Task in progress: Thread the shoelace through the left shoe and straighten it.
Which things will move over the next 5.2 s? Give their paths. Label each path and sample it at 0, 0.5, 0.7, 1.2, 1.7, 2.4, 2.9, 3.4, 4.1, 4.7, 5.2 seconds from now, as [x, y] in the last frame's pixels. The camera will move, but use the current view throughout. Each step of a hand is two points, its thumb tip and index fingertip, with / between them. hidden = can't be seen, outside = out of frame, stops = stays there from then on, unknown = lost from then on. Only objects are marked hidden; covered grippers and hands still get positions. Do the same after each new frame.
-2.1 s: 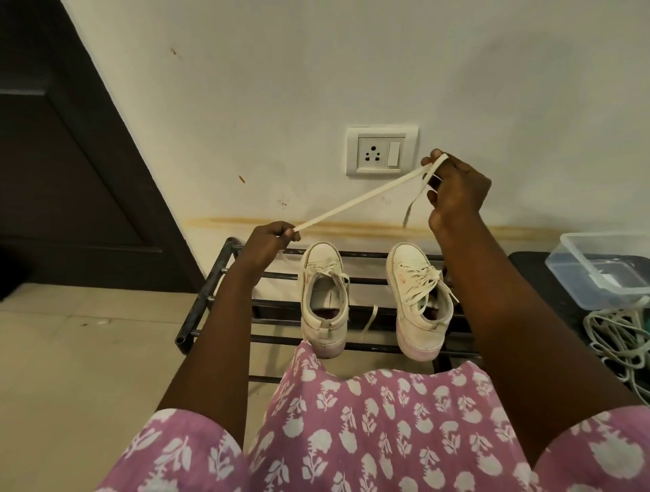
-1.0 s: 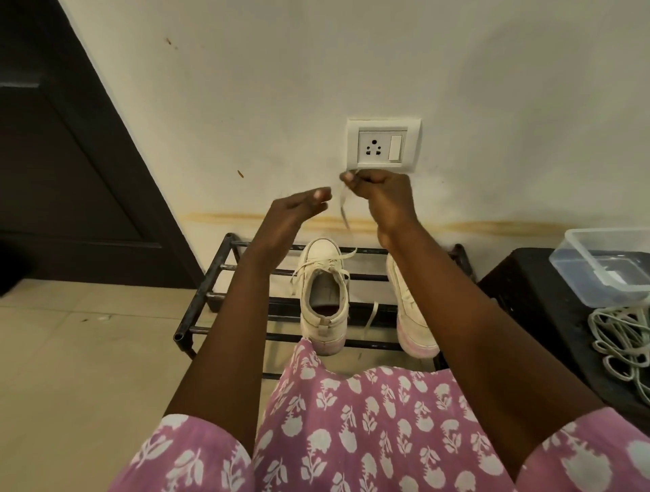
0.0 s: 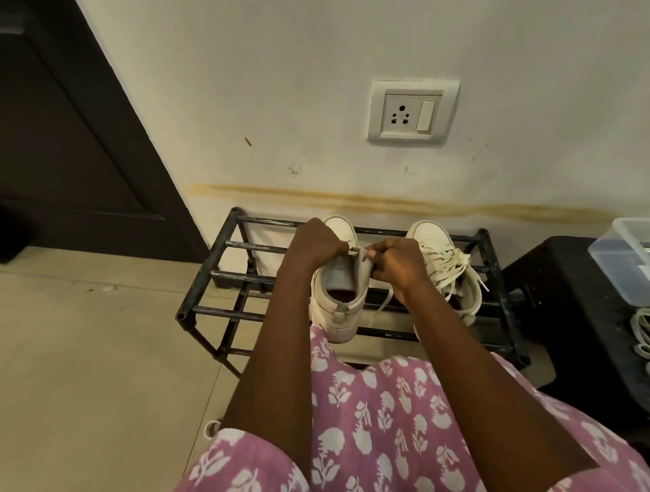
white shoelace: [351, 251] [356, 250] [362, 250] [368, 254] [371, 256] [364, 257] [398, 243] [400, 268] [383, 255] [392, 264] [359, 258]
left hand: [348, 248]/[333, 246] [349, 248]/[346, 251] [355, 249]/[353, 250] [365, 252]/[357, 252] [365, 251]/[359, 255] [353, 246]/[346, 248] [352, 247]/[342, 249] [350, 247]/[338, 248] [346, 245]/[335, 250] stops
right hand: [370, 256]/[363, 252] [378, 258]/[368, 254] [379, 257]/[369, 252] [380, 257]/[375, 253] [375, 253]/[371, 252] [380, 262]/[369, 260] [459, 232]/[452, 224] [461, 224]/[452, 217] [417, 245]/[405, 252] [443, 251]/[445, 260] [361, 257]/[359, 256]

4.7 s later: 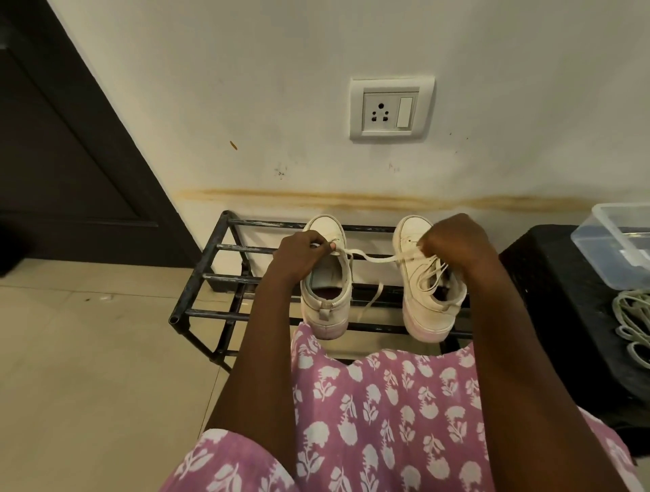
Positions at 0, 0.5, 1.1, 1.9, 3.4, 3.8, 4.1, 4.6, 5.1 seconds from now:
white shoelace: [378, 260] [346, 255] [369, 255] [348, 258] [366, 205] [383, 194] [393, 197] [393, 191] [406, 192]
left hand: [332, 242]/[326, 247] [331, 241]/[326, 246] [332, 242]/[327, 244] [323, 238]/[323, 241] [361, 204]/[367, 208] [371, 221]/[368, 218] [368, 249]/[365, 245] [393, 197]/[399, 204] [388, 251]/[381, 256]
right hand: [427, 244]/[429, 253] [348, 254]/[347, 253] [406, 249]/[408, 248] [355, 264]/[349, 272] [359, 198]/[363, 193] [385, 158]/[395, 150] [409, 132]/[419, 123] [382, 165]/[385, 166] [407, 136]/[407, 132]

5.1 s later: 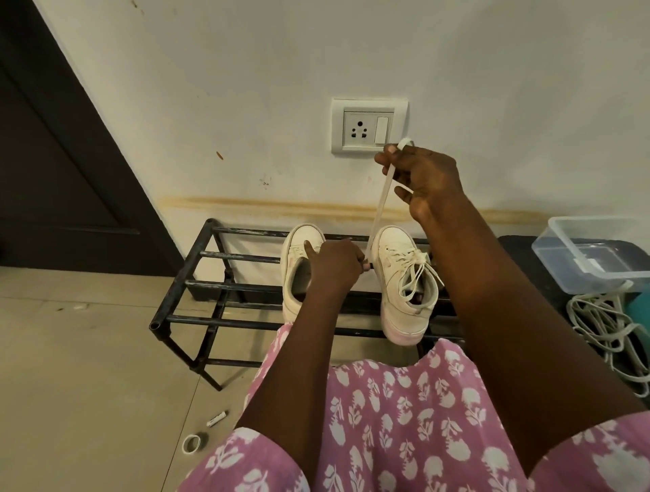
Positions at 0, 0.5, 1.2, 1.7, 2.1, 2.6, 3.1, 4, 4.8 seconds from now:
white shoelace: [382, 203] [372, 203] [383, 206] [365, 262] [310, 274] [292, 260] [290, 259] [291, 258] [294, 255]
left hand: [366, 258]/[360, 263] [370, 205]/[373, 209] [370, 242]/[367, 238] [296, 257]/[288, 267] unknown
right hand: [381, 152]/[382, 148] [362, 182]/[362, 183] [387, 141]/[377, 140] [348, 205]/[340, 196] [309, 253]/[307, 250] [302, 252]/[297, 255] [299, 253]/[292, 254] [302, 249]/[299, 250] [302, 251]/[305, 251]

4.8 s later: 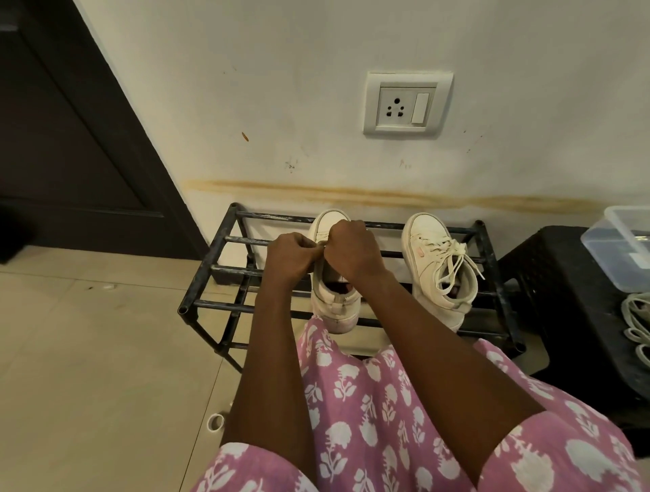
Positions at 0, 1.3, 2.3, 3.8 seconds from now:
white shoelace: [322, 243] [361, 244] [312, 243] [280, 281]
left hand: [324, 244]/[317, 249] [307, 251]/[319, 251] [291, 238]/[301, 235] [316, 246]/[314, 240]
right hand: [331, 239]/[333, 239] [325, 256]/[325, 241] [348, 251]/[338, 232] [353, 222]/[345, 217]

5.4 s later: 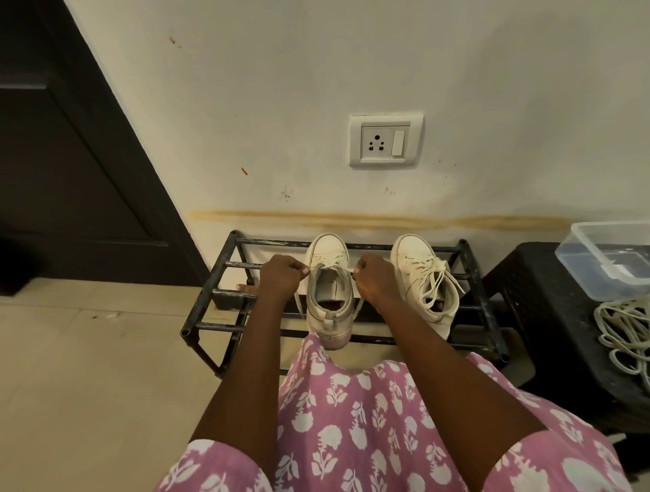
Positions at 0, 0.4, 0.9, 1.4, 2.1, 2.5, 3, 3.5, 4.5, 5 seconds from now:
white shoelace: [329, 264] [330, 263] [332, 263] [329, 263] [311, 248] [334, 185] outside outside [346, 56] [349, 271]
left hand: [304, 267]/[304, 269] [296, 269]/[288, 268] [323, 261]/[317, 270] [311, 266]/[309, 277] [301, 203]/[304, 207] [293, 23]/[297, 4] outside outside outside [291, 158]/[289, 166]
right hand: [359, 268]/[355, 272] [365, 264]/[371, 274] [332, 258]/[339, 269] [355, 276]/[360, 274] [350, 209]/[349, 193] [356, 36]/[353, 4] outside outside outside [382, 181]/[371, 178]

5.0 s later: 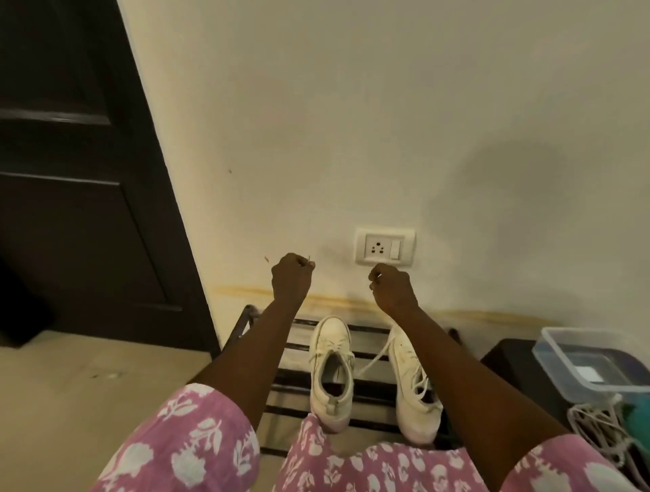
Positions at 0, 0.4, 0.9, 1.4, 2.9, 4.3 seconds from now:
white shoelace: [350, 360] [335, 346] [336, 346] [339, 348] [330, 345] [330, 340]
left hand: [309, 262]/[307, 267] [319, 342]/[308, 347] [331, 348]/[314, 352] [327, 333]/[331, 337] [330, 332]/[318, 325] [317, 306]/[319, 317]
right hand: [381, 285]/[371, 281] [356, 337]/[357, 330] [341, 351]/[342, 357] [341, 355]/[346, 356] [333, 343]/[332, 337] [345, 341]/[339, 345]

